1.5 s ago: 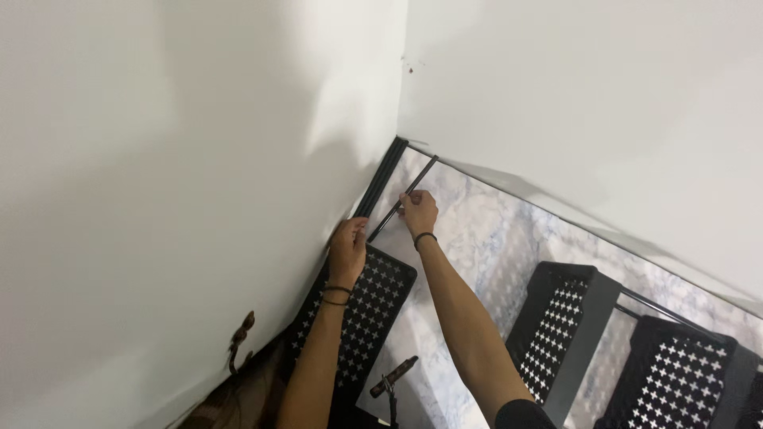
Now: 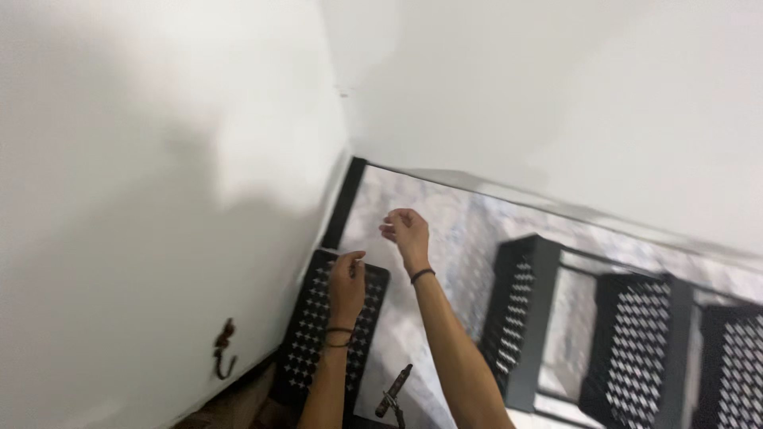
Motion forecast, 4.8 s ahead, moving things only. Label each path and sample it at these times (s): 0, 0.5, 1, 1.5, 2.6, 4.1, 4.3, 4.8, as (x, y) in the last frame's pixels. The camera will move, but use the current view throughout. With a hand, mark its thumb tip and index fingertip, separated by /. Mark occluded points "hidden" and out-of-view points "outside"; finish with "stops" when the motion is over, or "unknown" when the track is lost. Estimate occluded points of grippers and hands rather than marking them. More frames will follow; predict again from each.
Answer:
black three-tier wheeled rack: (638, 348) (638, 348) (644, 378) (639, 365) (633, 357) stops
left hand: (361, 260)/(363, 253) (447, 328)/(448, 322) (484, 338)/(471, 331) stops
right hand: (393, 214)/(389, 215) (496, 365)/(497, 359) (504, 393)/(514, 388) (498, 380)/(503, 387) (488, 369)/(519, 383) (488, 364)/(513, 380) (491, 383)/(506, 382) (495, 368)/(522, 385)

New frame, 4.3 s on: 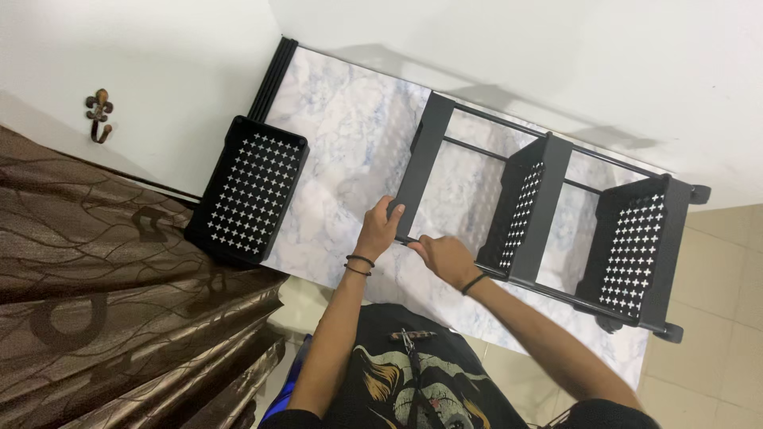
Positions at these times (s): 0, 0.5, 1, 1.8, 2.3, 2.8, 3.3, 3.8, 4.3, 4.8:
right hand: (411, 249)/(428, 251) (415, 235)/(438, 247) (411, 245)/(426, 250) (411, 247)/(426, 249) (408, 242)/(420, 250) (413, 237)/(437, 253) (412, 248)/(432, 252) (414, 235)/(442, 244) (415, 250)/(436, 252) (412, 243)/(429, 259)

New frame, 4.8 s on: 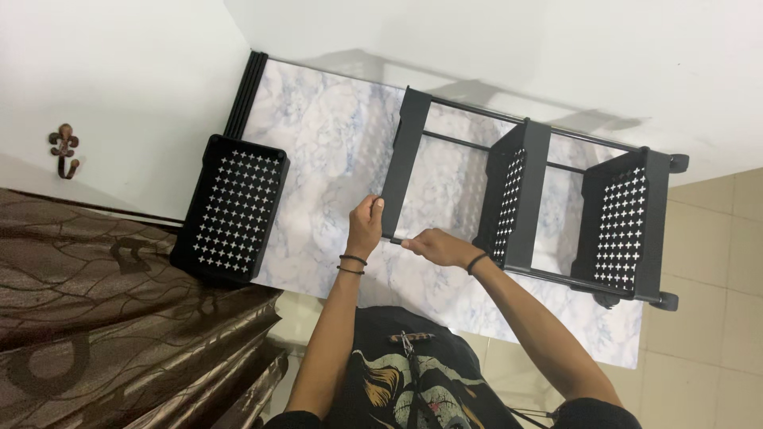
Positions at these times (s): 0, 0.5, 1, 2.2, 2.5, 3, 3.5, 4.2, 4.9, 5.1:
black three-tier wheeled rack: (516, 195) (516, 195) (516, 192) (524, 191) (519, 194) (520, 196) (527, 198) (537, 198) (542, 189) (544, 184)
left hand: (380, 198)/(381, 203) (381, 198)/(382, 202) (380, 197)/(383, 205) (390, 252)/(374, 230) (382, 243)/(375, 233) (381, 240)/(375, 237) (384, 235)/(378, 240) (390, 214)/(388, 216) (400, 182)/(394, 183) (403, 175)/(387, 160)
right hand: (402, 242)/(421, 256) (404, 241)/(423, 261) (406, 246)/(418, 241) (507, 280)/(527, 277) (476, 270)/(517, 264) (483, 266)/(514, 264) (501, 263)/(536, 260) (519, 249)/(571, 240) (502, 253)/(538, 223) (510, 242)/(524, 219)

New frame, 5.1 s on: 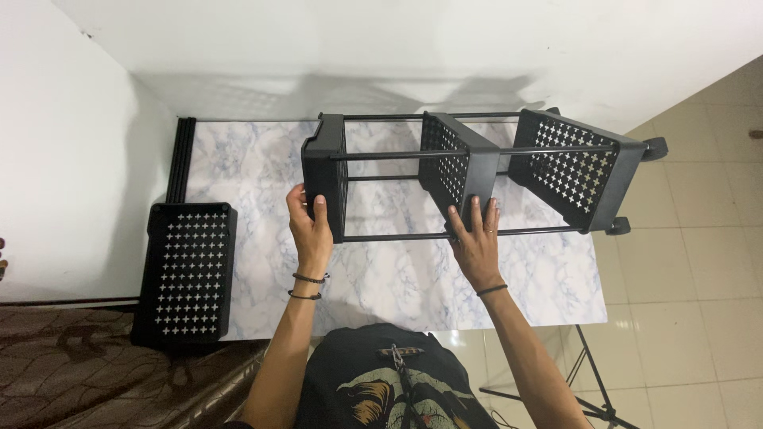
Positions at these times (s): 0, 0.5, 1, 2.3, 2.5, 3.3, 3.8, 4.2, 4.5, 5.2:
black three-tier wheeled rack: (461, 172) (461, 164) (459, 161) (453, 170) (452, 170) (452, 163) (446, 158) (444, 158) (447, 161) (440, 166)
left hand: (322, 195)/(307, 185) (356, 231)/(362, 204) (345, 218)/(351, 213) (331, 221)/(338, 216) (329, 220)/(338, 211) (331, 204)/(329, 168) (327, 189)/(328, 155) (326, 189)/(326, 154) (316, 200)/(311, 151) (283, 169)/(284, 168)
right hand: (449, 233)/(450, 208) (450, 227)/(447, 196) (450, 218)/(449, 211) (447, 230)/(448, 217) (446, 226)/(442, 188) (448, 206)/(454, 165) (445, 192)/(450, 152) (443, 189)/(449, 150) (437, 193)/(449, 156) (321, 208)/(337, 198)

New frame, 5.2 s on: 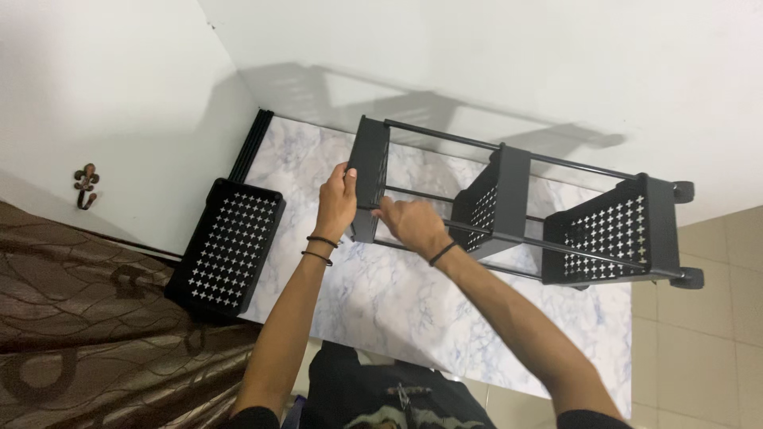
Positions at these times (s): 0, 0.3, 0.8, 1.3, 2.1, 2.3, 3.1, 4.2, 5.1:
left hand: (352, 171)/(351, 170) (360, 170)/(362, 167) (361, 167)/(365, 169) (366, 170)/(370, 171) (363, 167)/(367, 168) (361, 167)/(365, 168) (357, 165)/(362, 168) (357, 164)/(361, 165) (360, 171)/(368, 168)
right hand: (377, 215)/(392, 209) (386, 203)/(407, 218) (386, 216)/(408, 214) (389, 205)/(412, 220) (393, 205)/(427, 218) (388, 211)/(407, 220) (395, 205)/(427, 217) (390, 206)/(416, 225) (387, 217)/(407, 217)

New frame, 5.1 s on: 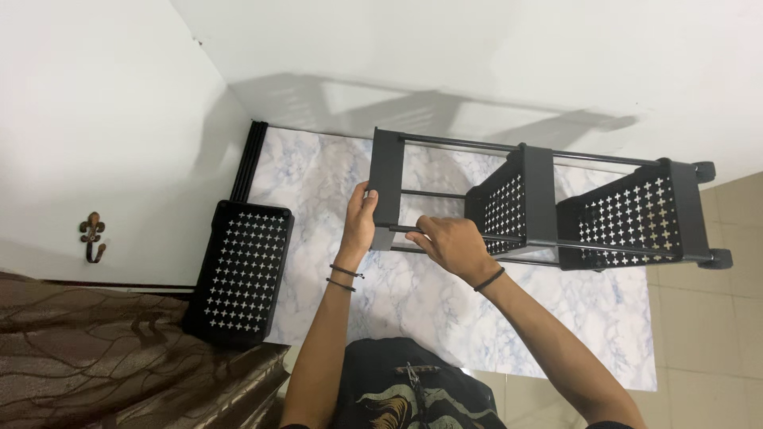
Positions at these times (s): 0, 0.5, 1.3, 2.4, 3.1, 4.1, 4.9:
black three-tier wheeled rack: (517, 200) (522, 202) (516, 203) (515, 198) (513, 194) (510, 197) (497, 207)
left hand: (373, 191)/(379, 185) (370, 200)/(384, 198) (379, 250)/(375, 244) (373, 236)/(371, 238) (398, 234)/(360, 209) (392, 217)/(377, 177) (389, 210)/(375, 165)
right hand: (409, 238)/(428, 235) (419, 244)/(430, 227) (480, 261)/(528, 253) (487, 243)/(515, 240) (489, 231)/(546, 213) (500, 209)/(525, 179) (491, 202)/(508, 167)

